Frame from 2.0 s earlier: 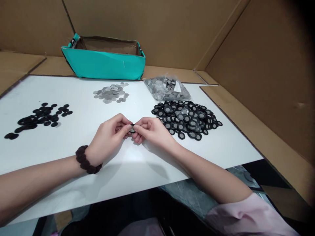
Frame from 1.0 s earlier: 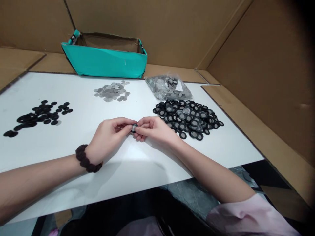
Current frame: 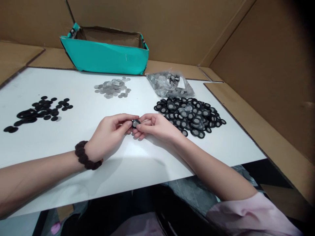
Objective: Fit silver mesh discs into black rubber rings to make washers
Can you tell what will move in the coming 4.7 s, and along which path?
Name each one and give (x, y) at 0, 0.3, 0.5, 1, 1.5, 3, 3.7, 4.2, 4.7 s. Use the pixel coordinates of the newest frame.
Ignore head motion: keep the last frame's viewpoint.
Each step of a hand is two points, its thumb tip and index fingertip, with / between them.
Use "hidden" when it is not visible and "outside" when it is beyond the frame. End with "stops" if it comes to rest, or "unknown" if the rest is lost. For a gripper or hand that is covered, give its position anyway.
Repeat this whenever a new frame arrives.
black rubber ring with silver mesh center: (135, 123) (136, 124) (136, 125) (135, 123) (136, 122) (132, 121) (130, 119) (130, 119) (133, 117)
left hand: (137, 122)/(139, 120) (138, 123)/(138, 123) (137, 124)/(136, 127) (137, 122)/(136, 121) (136, 121)/(132, 125) (133, 120)/(130, 126) (131, 120)/(132, 120) (132, 120)/(131, 121) (133, 122)/(135, 112)
right hand: (131, 127)/(138, 126) (133, 127)/(137, 129) (135, 128)/(136, 131) (133, 125)/(136, 128) (134, 124)/(139, 128) (135, 121)/(133, 120) (132, 122)/(134, 122) (135, 121)/(136, 120) (137, 114)/(139, 113)

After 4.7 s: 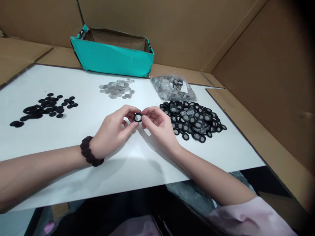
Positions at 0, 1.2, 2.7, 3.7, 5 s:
black rubber ring with silver mesh center: (138, 117) (137, 120) (133, 122) (135, 130) (132, 132)
left hand: (137, 123)/(140, 113) (139, 126)/(136, 121) (130, 127)/(133, 121) (132, 131)/(143, 127) (134, 132)/(135, 136)
right hand: (142, 115)/(143, 115) (139, 122)/(140, 116) (132, 128)/(137, 117) (135, 131)/(135, 133) (131, 130)/(125, 130)

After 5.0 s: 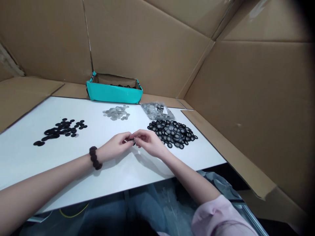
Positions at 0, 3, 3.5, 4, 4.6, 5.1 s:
handful of black rubber rings: hidden hidden hidden (122, 89) (119, 65) (80, 98)
left hand: (136, 141)/(135, 145) (133, 146)/(138, 132) stops
right hand: (133, 140)/(129, 140) (119, 99)/(114, 90) unknown

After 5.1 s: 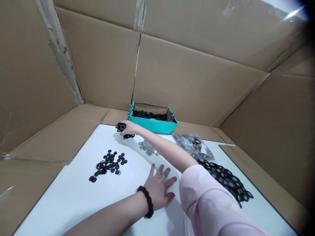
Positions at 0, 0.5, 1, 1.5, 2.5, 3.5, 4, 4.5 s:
handful of black rubber rings: (124, 130) (119, 135) (124, 138) (129, 138) stops
black rubber ring: hidden hidden hidden hidden (140, 136) (185, 153) (191, 158) (184, 167)
left hand: (177, 195)/(178, 178) (176, 197)/(177, 178) (177, 196)/(176, 179) (176, 196)/(177, 178) (175, 196)/(176, 178) (150, 161)/(152, 161) (147, 141)/(145, 139) (147, 146)/(146, 142)
right hand: (121, 134)/(118, 128) (114, 141)/(116, 133) (123, 149)/(123, 132) (133, 130)/(127, 127) (141, 145)/(140, 141) (184, 152)/(187, 154) (190, 159)/(192, 161) (184, 168)/(184, 170)

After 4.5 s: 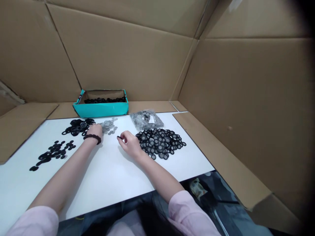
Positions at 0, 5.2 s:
black rubber ring: (120, 138) (133, 148)
right hand: (118, 138)/(120, 140) (130, 151)/(126, 147)

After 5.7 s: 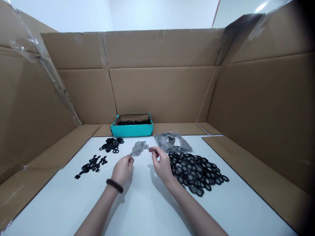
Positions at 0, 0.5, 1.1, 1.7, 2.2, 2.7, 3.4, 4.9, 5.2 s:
black rubber ring: (155, 153) (153, 155) (154, 155) (144, 153) (144, 158) (146, 162) stops
silver mesh disc: hidden hidden (136, 149) (142, 155) (144, 160) stops
left hand: (132, 158)/(134, 163) (134, 150)/(135, 151) (140, 148)/(140, 149) (142, 156)/(143, 152) (144, 158)/(144, 157) (145, 161)/(145, 162) (146, 160)/(145, 163) (147, 161)/(146, 165) (144, 160)/(147, 157)
right hand: (155, 152)/(149, 151) (154, 157)/(148, 156) (154, 156)/(151, 155) (141, 154)/(144, 157) (144, 159)/(144, 161) (146, 164)/(146, 165) (144, 161)/(147, 163) (143, 161)/(147, 162) (145, 160)/(144, 164)

